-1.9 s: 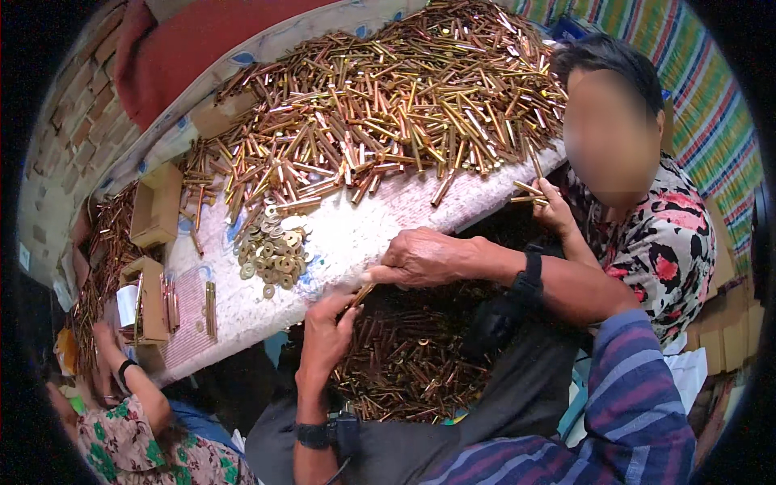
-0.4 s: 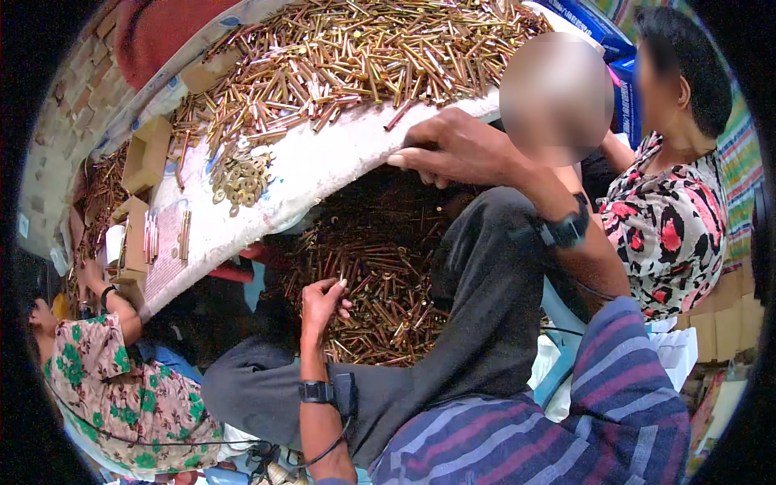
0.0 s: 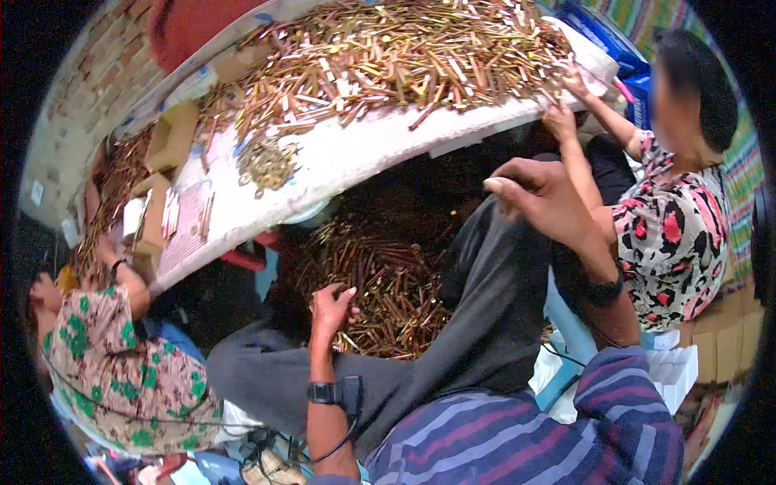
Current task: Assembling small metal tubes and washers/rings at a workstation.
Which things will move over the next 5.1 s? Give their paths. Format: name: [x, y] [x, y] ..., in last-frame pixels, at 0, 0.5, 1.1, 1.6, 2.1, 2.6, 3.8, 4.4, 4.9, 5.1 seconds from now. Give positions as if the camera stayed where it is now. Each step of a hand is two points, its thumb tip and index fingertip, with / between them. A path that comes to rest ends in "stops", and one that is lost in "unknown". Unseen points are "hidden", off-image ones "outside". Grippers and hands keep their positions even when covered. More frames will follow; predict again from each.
handful of brass cone nuts: hidden hidden hidden hidden hidden hidden hidden [507, 145] [387, 121] [355, 132]
left hand: [353, 288]/[349, 287] [261, 312]/[257, 303] [219, 325]/[213, 324] [226, 316]/[221, 318] [229, 309]/[222, 310] [231, 308]/[222, 311] [238, 305]/[232, 307] [234, 323]/[225, 319] stops
right hand: [491, 185]/[495, 190] [505, 167]/[504, 170] [479, 191]/[479, 178] [479, 194]/[481, 182] [481, 195]/[484, 184] [479, 194]/[482, 183] [490, 164]/[484, 161] [504, 125]/[499, 136] [368, 104]/[370, 114] [350, 137]/[355, 126]

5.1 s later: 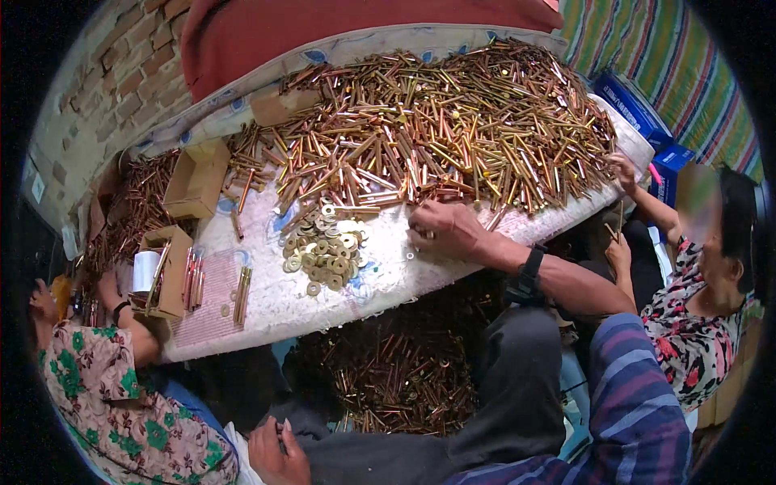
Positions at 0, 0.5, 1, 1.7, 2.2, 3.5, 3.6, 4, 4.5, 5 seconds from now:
handful of brass cone nuts: [422, 230] [422, 232] [433, 237] [438, 222] stops
brass threaded bolt: hidden hidden hidden hidden hidden [395, 247] [386, 258] [353, 296] [314, 300] [330, 291]
left hand: [285, 426]/[275, 420] [287, 423]/[275, 417] [279, 429]/[267, 423] [269, 431]/[259, 425] [303, 372]/[295, 361] [371, 297]/[388, 313] [368, 293]/[392, 309] [345, 294]/[365, 297] [306, 299]/[325, 295] [335, 301]/[344, 302]
right hand: [414, 234]/[420, 221] [418, 238]/[419, 219] [434, 237]/[425, 205] [439, 248]/[445, 237] [449, 235]/[457, 228] [412, 266]/[409, 253] [410, 278]/[403, 264] [398, 287]/[381, 277] [381, 240]/[379, 227] [377, 237]/[382, 227]

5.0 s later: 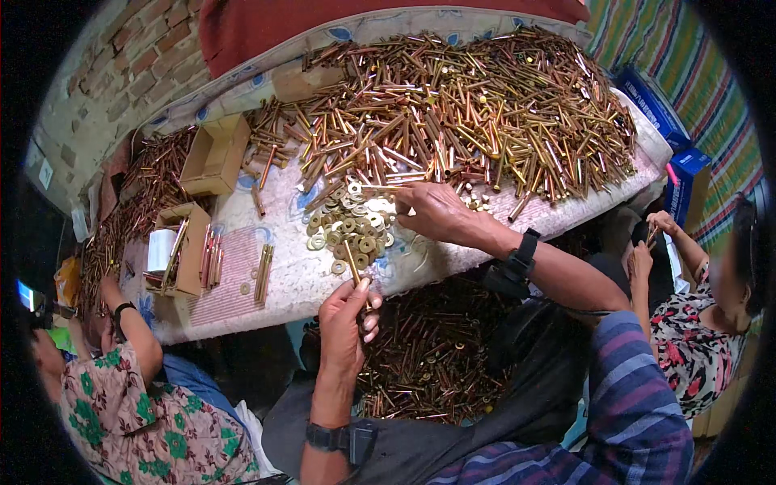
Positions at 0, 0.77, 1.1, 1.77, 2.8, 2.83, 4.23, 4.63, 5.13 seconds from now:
brass threaded bolt: [355, 272] [371, 272] [374, 270] [385, 277] [371, 267] [370, 267] [376, 279] [372, 276] [375, 270]
flat brass washer: hidden hidden [401, 227] [387, 279] [372, 285] [371, 285] [376, 298] [373, 299] hidden
copper-coloured sleeve tube: [381, 189] [381, 189] [381, 189] [381, 189] [381, 189] [381, 189] [376, 274] [372, 276] [375, 270]
left hand: [360, 282]/[369, 283] [382, 288]/[385, 279] [382, 290]/[384, 283] [376, 301]/[377, 283] [382, 297]/[387, 292] stops
right hand: [402, 218]/[407, 208] [406, 232]/[414, 222] [403, 230]/[407, 218] [395, 279]/[392, 260] [398, 196]/[410, 186] [396, 197]/[408, 186] [390, 285]/[383, 279] [397, 200]/[413, 192] [411, 206]/[414, 199]

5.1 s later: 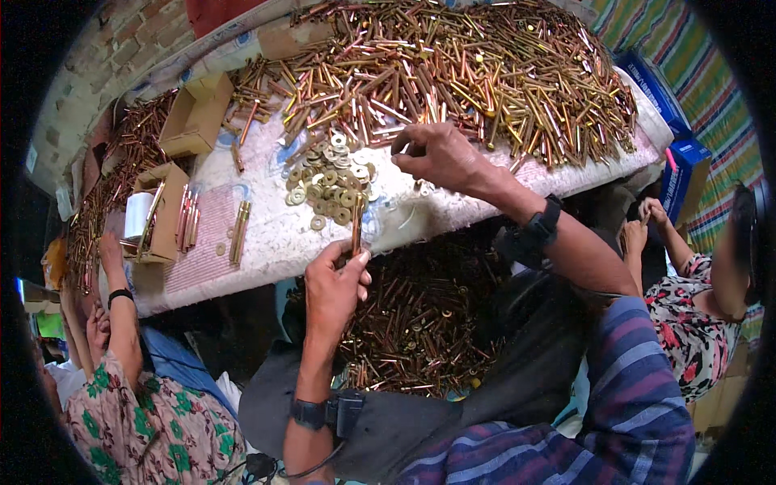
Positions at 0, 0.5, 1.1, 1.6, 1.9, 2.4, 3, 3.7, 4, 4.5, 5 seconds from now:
brass threaded bolt: [358, 228] [386, 238] [396, 255] [395, 261] [397, 264] [394, 277] [403, 288] [395, 278] [391, 278] [407, 268] hidden
copper-coloured sleeve tube: [358, 228] [386, 237] [395, 253] [394, 259] [396, 262] [392, 276] [402, 287] [394, 278] [390, 278] [406, 268] hidden
small brass cone nut: hidden [404, 206] [414, 230] [413, 241] [418, 243] [415, 261] [422, 272] [408, 261] [416, 257] [426, 251] hidden
left hand: [366, 254]/[365, 251] [384, 267]/[384, 258] [386, 281]/[387, 268] [387, 287]/[388, 275] [383, 291]/[387, 279] [384, 304]/[386, 302] [390, 310]/[395, 299] [388, 299]/[392, 290] [384, 298]/[389, 290] [390, 294]/[393, 284] [424, 304]/[410, 277]
right hand: [399, 160]/[402, 153] [413, 205]/[409, 206] [421, 224]/[415, 222] [422, 244]/[411, 236] [426, 249]/[419, 237] [426, 262]/[423, 251] [424, 270]/[449, 259] [411, 258]/[433, 249] [404, 258]/[428, 249] [424, 190]/[451, 204] [485, 136]/[502, 144]

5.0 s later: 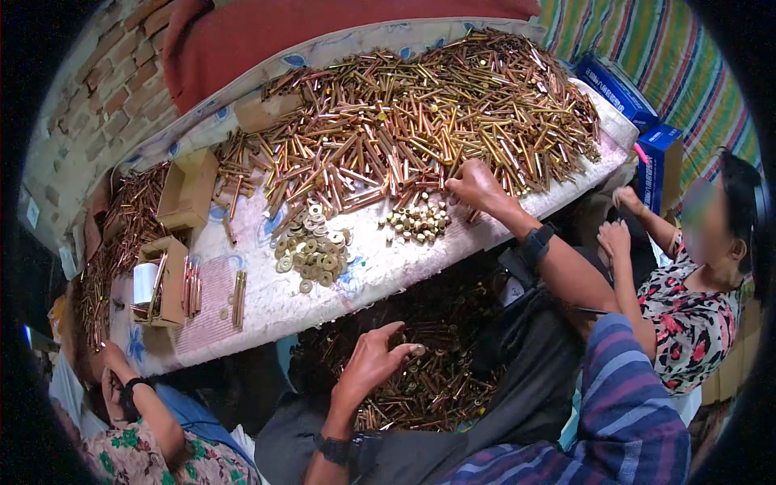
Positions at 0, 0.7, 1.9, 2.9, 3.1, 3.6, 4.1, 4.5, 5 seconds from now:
brass threaded bolt: hidden hidden [332, 289] [367, 296] [370, 300] [351, 290] [356, 292] [364, 288] [369, 291]
flat brass washer: hidden hidden hidden [375, 276] [374, 287] [354, 306] [358, 307] [365, 304] [364, 308]
copper-coloured sleeve tube: [474, 215] [474, 215] [474, 215] [474, 215] [474, 215] [472, 215] [470, 215] [431, 234] [394, 265]
left hand: [412, 346]/[397, 323] [404, 331]/[391, 317] [352, 308]/[354, 302] [358, 319]/[361, 308] [363, 322]/[367, 312] [363, 314]/[368, 312] stops
right hand: [450, 182]/[468, 186] [447, 174]/[455, 187] [363, 226]/[360, 221] [379, 283]/[376, 268] [383, 292]/[377, 279] [433, 235]/[427, 222] [478, 220]/[479, 212] [428, 244]/[432, 223] [400, 274]/[393, 255]

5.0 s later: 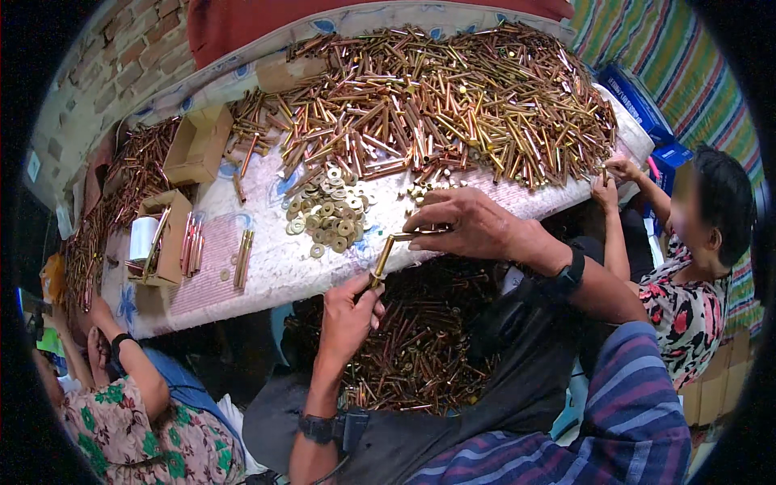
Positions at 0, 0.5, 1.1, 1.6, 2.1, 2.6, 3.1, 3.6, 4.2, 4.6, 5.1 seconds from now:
brass threaded bolt: [382, 262] [394, 252] [406, 241] [398, 244] [385, 248] [372, 251] [375, 256] [381, 259] [379, 269] [385, 271] [386, 276]
copper-coloured sleeve tube: [418, 234] [411, 238] [404, 241] [397, 244] [384, 248] [370, 251] [374, 256] [380, 259] [377, 269] [384, 271] [384, 276]
small brass cone nut: hidden hidden hidden hidden hidden hidden hidden [394, 235] [395, 251] [399, 252] [404, 260]
left hand: [378, 289]/[385, 286] [375, 286]/[380, 279] [389, 273]/[390, 265] [388, 264]/[388, 253] [397, 272]/[399, 247] [376, 277]/[377, 273] [379, 281]/[380, 277] [375, 283]/[377, 274] [368, 288]/[369, 275] [370, 295]/[372, 285] [369, 297]/[372, 283]
right hand: [420, 245]/[414, 225] [426, 236]/[426, 213] [413, 214]/[420, 203] [414, 219]/[422, 213] [443, 218]/[435, 202] [422, 213]/[415, 201] [413, 220]/[412, 211] [406, 239]/[395, 229] [406, 249]/[402, 237] [408, 256]/[403, 243] [405, 258]/[419, 245]

